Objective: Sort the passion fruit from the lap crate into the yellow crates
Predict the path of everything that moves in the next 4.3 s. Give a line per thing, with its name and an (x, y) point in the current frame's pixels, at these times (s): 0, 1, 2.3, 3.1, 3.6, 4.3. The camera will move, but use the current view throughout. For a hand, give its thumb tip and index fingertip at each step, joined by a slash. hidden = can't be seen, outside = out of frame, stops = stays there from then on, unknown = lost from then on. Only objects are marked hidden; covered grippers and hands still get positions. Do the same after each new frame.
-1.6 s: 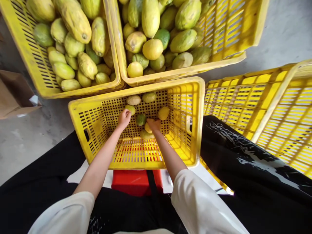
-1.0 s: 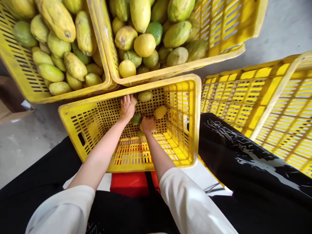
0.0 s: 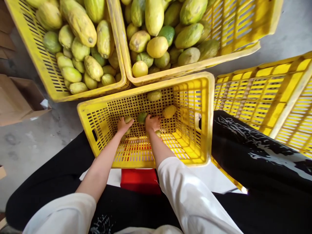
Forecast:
pale yellow-green passion fruit: (128, 120) (132, 121) (111, 203) (119, 181) (124, 174) (126, 173)
large yellow passion fruit: (153, 124) (155, 119) (174, 223) (157, 196) (149, 188) (150, 178)
left hand: (134, 120)/(126, 117) (139, 121)/(131, 118) (98, 206)/(119, 190) (106, 175)/(124, 173) (113, 168)/(121, 163) (115, 169)/(126, 160)
right hand: (150, 115)/(155, 116) (160, 113)/(158, 112) (189, 222)/(167, 208) (180, 200)/(155, 183) (163, 192)/(148, 174) (162, 180)/(149, 165)

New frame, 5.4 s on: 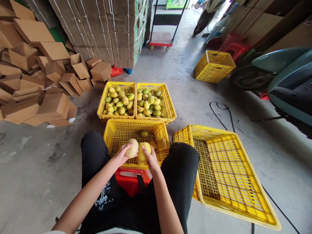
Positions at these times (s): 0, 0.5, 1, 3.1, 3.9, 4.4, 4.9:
left hand: (134, 143)/(135, 144) (133, 141)/(136, 143) (132, 140)/(136, 144) (125, 140)/(131, 142) (126, 140)/(130, 141) (131, 138)/(132, 140) (129, 137)/(131, 140)
right hand: (143, 146)/(144, 144) (150, 144)/(145, 145) (152, 143)/(146, 139) (149, 144)/(144, 143) (150, 143)/(144, 144) (147, 143)/(143, 142) (147, 142)/(143, 140)

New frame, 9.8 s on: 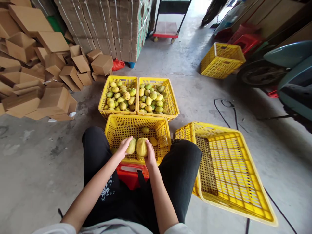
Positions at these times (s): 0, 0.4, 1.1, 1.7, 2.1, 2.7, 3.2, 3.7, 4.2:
left hand: (133, 136)/(132, 139) (133, 136)/(134, 139) (133, 135)/(133, 139) (135, 136)/(136, 141) (135, 138)/(135, 140) (139, 142)/(133, 142) (136, 139)/(135, 141) (137, 140)/(131, 141) (134, 135)/(135, 139)
right hand: (147, 140)/(144, 140) (148, 140)/(144, 140) (142, 142)/(145, 139) (149, 141)/(146, 141) (151, 142)/(146, 142) (150, 139)/(145, 139) (152, 142)/(147, 144) (150, 140)/(145, 141) (154, 141)/(147, 141)

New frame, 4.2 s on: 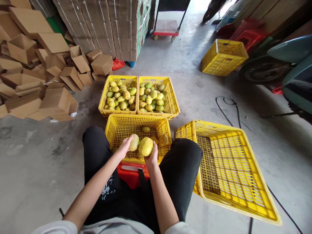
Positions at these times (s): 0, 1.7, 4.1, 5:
right hand: (154, 140)/(147, 141) (152, 139)/(145, 140) (151, 139)/(145, 138) (146, 139)/(144, 139)

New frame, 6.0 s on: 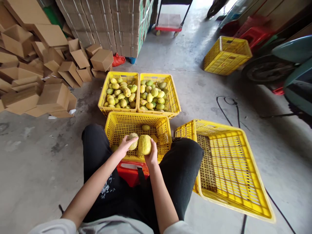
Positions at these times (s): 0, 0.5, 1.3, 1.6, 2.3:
left hand: (138, 137)/(134, 137) (134, 132)/(134, 134) (126, 130)/(130, 134) (131, 130)/(133, 133) (137, 136)/(132, 134)

